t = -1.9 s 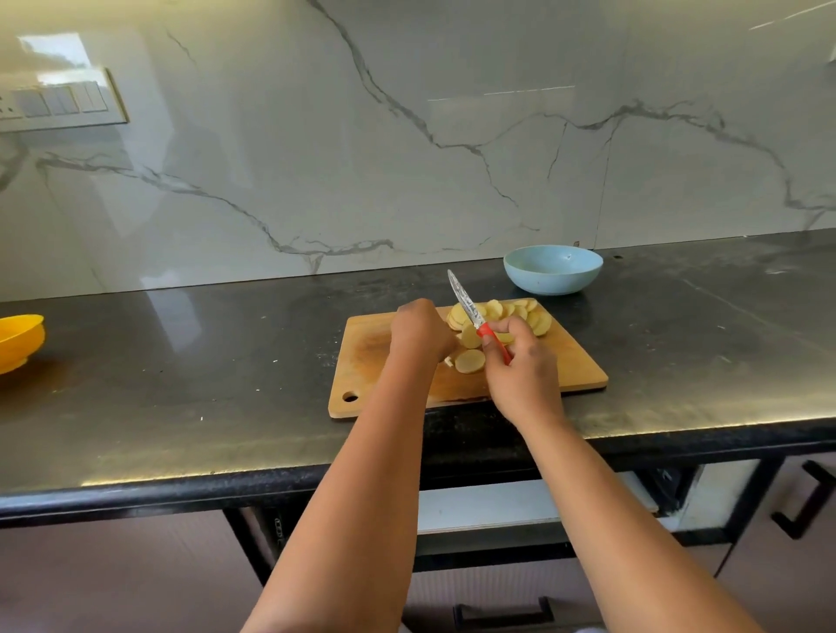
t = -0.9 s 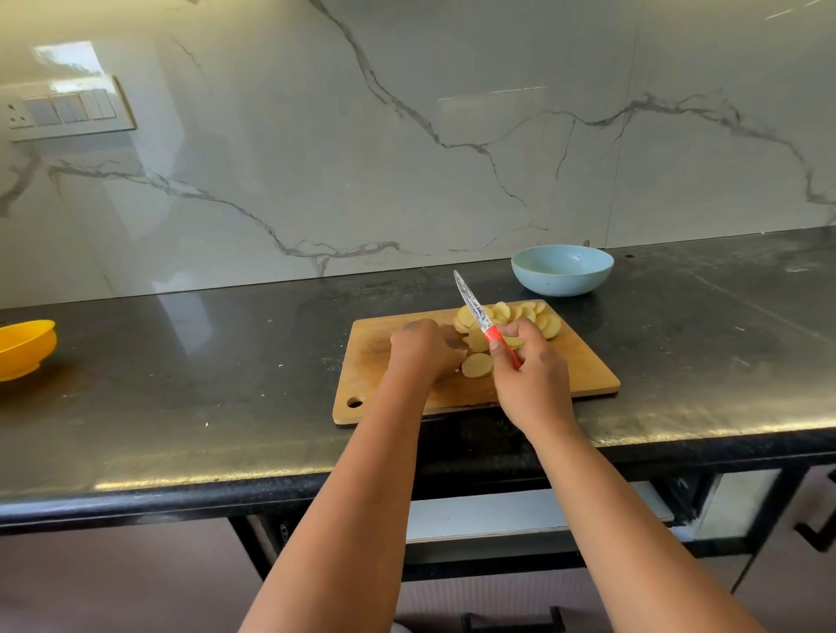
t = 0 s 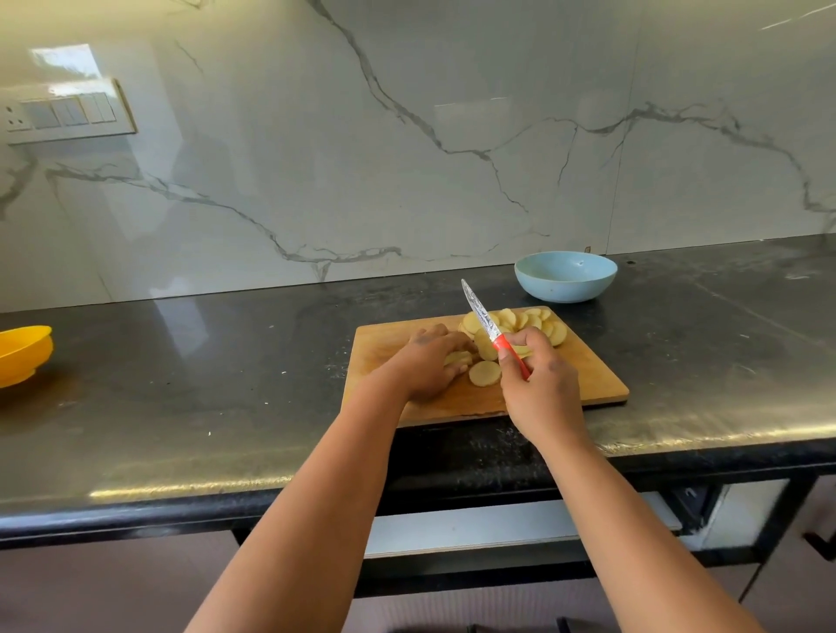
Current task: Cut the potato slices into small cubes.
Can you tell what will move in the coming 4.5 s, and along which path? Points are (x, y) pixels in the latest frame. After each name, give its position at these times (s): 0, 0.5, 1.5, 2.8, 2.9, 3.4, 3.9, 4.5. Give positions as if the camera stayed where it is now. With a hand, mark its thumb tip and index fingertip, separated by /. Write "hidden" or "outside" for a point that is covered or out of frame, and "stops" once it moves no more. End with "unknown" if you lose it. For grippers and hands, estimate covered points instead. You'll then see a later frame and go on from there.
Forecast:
red-handled knife: (496, 334) (483, 344) (467, 378) (496, 401) (499, 385) (455, 367) (470, 378) (471, 375)
left hand: (467, 360)/(475, 345) (462, 366)/(463, 341) (449, 362)/(444, 355) (450, 364)/(443, 358) (446, 363)/(442, 356) (443, 363)/(441, 359) (441, 365)/(429, 353) (437, 362)/(433, 358)
right hand: (504, 344)/(504, 340) (491, 354)/(488, 347) (490, 385)/(476, 391) (516, 421)/(506, 402) (517, 402)/(507, 390) (469, 397)/(463, 379) (488, 385)/(475, 381) (486, 381)/(482, 381)

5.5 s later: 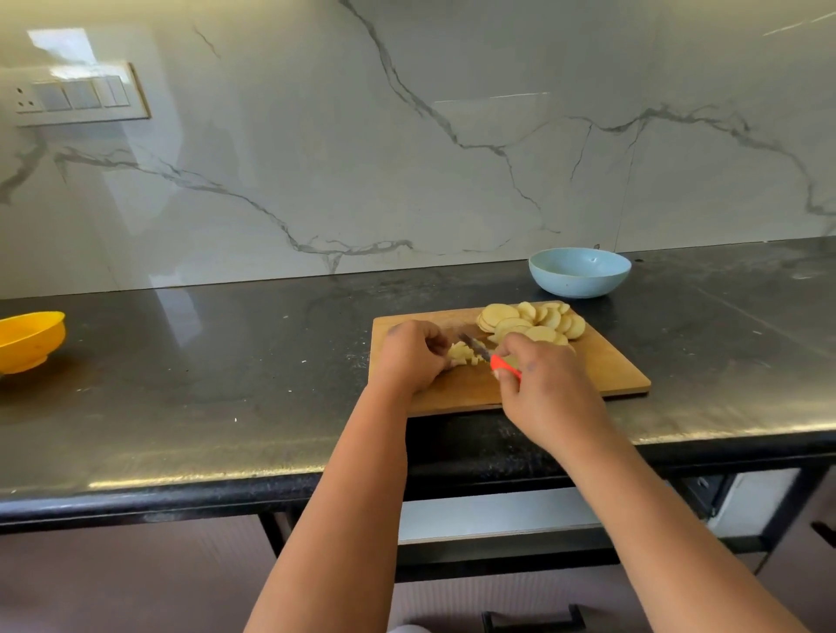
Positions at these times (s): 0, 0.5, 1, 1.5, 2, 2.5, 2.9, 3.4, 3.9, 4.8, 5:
red-handled knife: (490, 358) (512, 362) (535, 367) (503, 352) (520, 321) (514, 334) stops
bunch of cut potato pieces: (460, 352) (466, 348) (470, 353) (470, 353) (483, 356) (451, 347) (423, 339) (424, 346) stops
left hand: (454, 362)/(449, 347) (454, 361)/(454, 356) (455, 343)/(448, 346) (463, 328)/(468, 317) (506, 369)/(500, 344) (491, 350)/(487, 343) (436, 336)/(427, 332) (449, 339)/(441, 333) (494, 345)/(492, 341) (481, 345)/(499, 343) (491, 343)/(501, 345)
right hand: (497, 362)/(495, 358) (476, 371)/(464, 356) (544, 366)/(546, 370) (517, 349)/(517, 353) (528, 325)/(531, 330) (522, 337)/(524, 340) (519, 340)/(524, 341) (521, 338)/(526, 342) stops

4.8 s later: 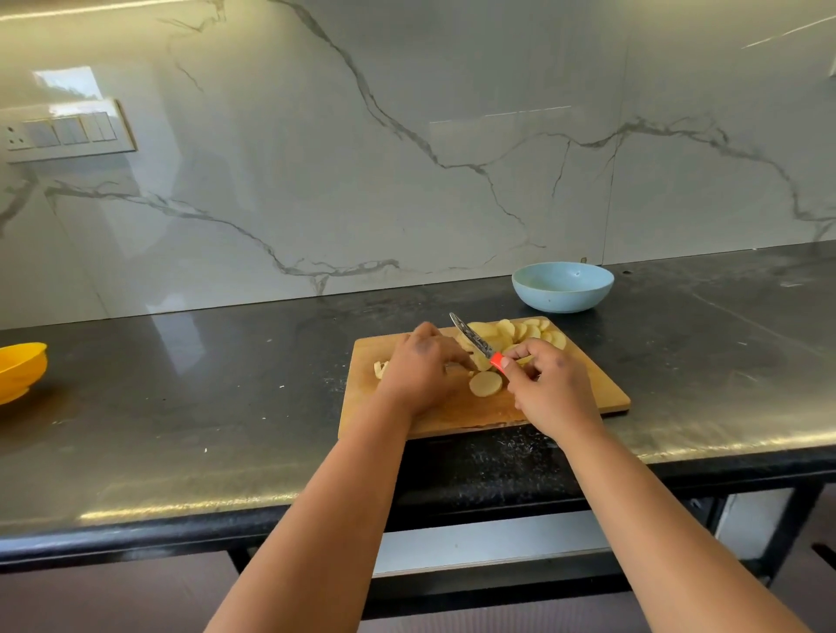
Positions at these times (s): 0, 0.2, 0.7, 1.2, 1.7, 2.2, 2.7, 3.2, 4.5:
red-handled knife: (491, 354) (491, 354) (492, 353) (494, 354) (504, 351) (502, 351) (493, 378) (483, 384) (501, 401)
round potato slice: (486, 384) (486, 384) (486, 384) (486, 384) (479, 380) (454, 381) (452, 373) stops
left hand: (458, 365)/(476, 363) (468, 363)/(479, 365) (430, 345)/(422, 336) (453, 348)/(438, 327) (492, 382)/(474, 364) (437, 349)/(425, 361) (466, 377)/(450, 361) (452, 371)/(448, 364) (420, 371)/(445, 369)
right hand: (502, 355)/(502, 362) (501, 356)/(501, 362) (502, 355)/(503, 362) (504, 353)/(505, 360) (511, 349)/(512, 355) (506, 352)/(509, 351) (499, 377)/(496, 375) (498, 384)/(489, 391) (513, 415)/(512, 398)

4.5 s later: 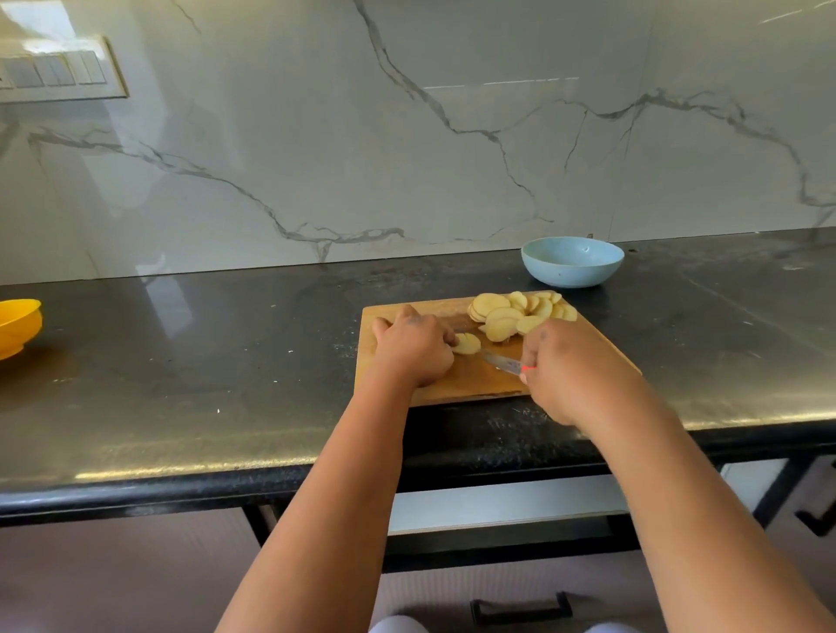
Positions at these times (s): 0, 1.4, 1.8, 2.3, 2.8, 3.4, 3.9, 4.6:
red-handled knife: (519, 369) (487, 345) (476, 339) (488, 353) (517, 364) (467, 340) (533, 345) (516, 321)
left hand: (434, 340)/(457, 338) (428, 333)/(453, 339) (430, 333)/(451, 340) (426, 335)/(450, 341) (426, 335)/(450, 339) (435, 337)/(451, 342) (435, 334)/(444, 331) (468, 347)/(484, 346)
right hand: (531, 383)/(529, 367) (500, 345)/(491, 354) (496, 360)/(488, 346) (501, 360)/(493, 360) (531, 374)/(526, 369) (487, 351)/(477, 353) (539, 350)/(540, 350) (521, 331)/(520, 329)

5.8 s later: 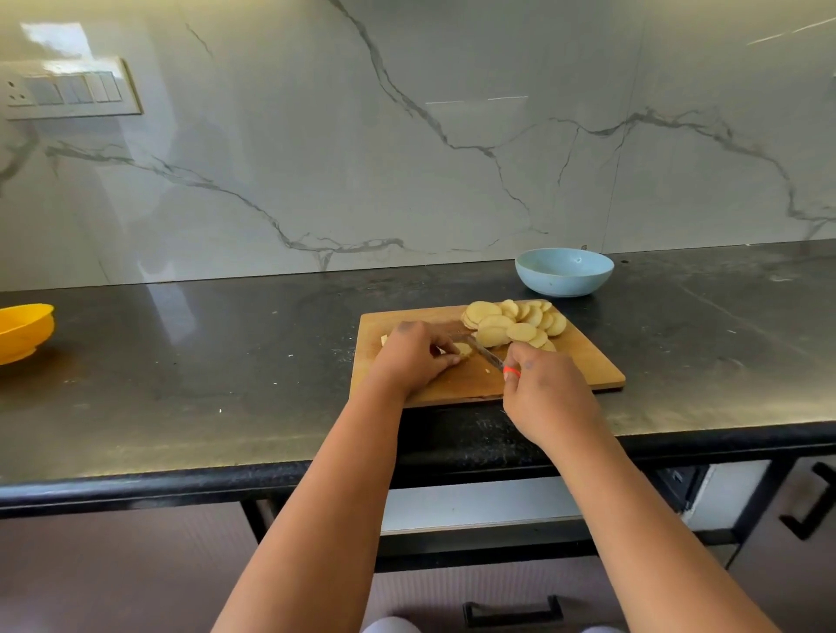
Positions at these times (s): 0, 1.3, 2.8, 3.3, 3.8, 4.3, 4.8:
red-handled knife: (503, 365) (489, 374) (479, 364) (511, 381) (497, 305) (490, 321) (508, 312)
round potato slice: (458, 350) (458, 351) (445, 350) (436, 348) stops
left hand: (459, 354)/(457, 351) (458, 351)/(453, 352) (418, 351)/(439, 350) (419, 354)/(440, 356) (502, 373)/(468, 333) (433, 327)/(428, 325) (403, 303)/(392, 301)
right hand: (510, 366)/(507, 372) (508, 388)/(496, 381) (488, 368)/(485, 372) (516, 386)/(515, 384) (501, 310)/(503, 309) (494, 324)/(495, 326) (508, 314)/(511, 315)

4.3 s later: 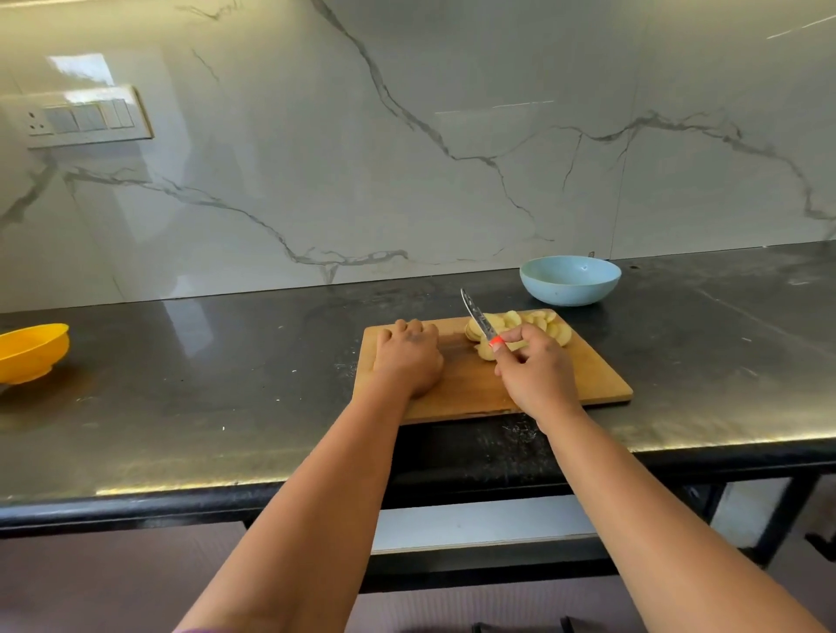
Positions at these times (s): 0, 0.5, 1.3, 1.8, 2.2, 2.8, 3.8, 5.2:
red-handled knife: (491, 334) (509, 325) (521, 322) (516, 323) (501, 363) (488, 375) (488, 380) (465, 376)
round potato slice: (483, 324) (483, 324) (489, 323) (469, 369) (462, 373) (451, 360) stops
left hand: (435, 340)/(430, 338) (404, 317)/(393, 315) (481, 333)/(480, 312) (457, 363)/(453, 356) (474, 378)/(470, 356) (453, 358)/(456, 337) (460, 359)/(456, 365) (430, 370)/(451, 375)
right hand: (495, 337)/(496, 340) (509, 327)/(512, 328) (524, 326)/(528, 321) (518, 325)/(523, 325) (507, 360)/(510, 347) (504, 383)/(496, 384) (503, 393)/(498, 389) (486, 390)/(475, 397)

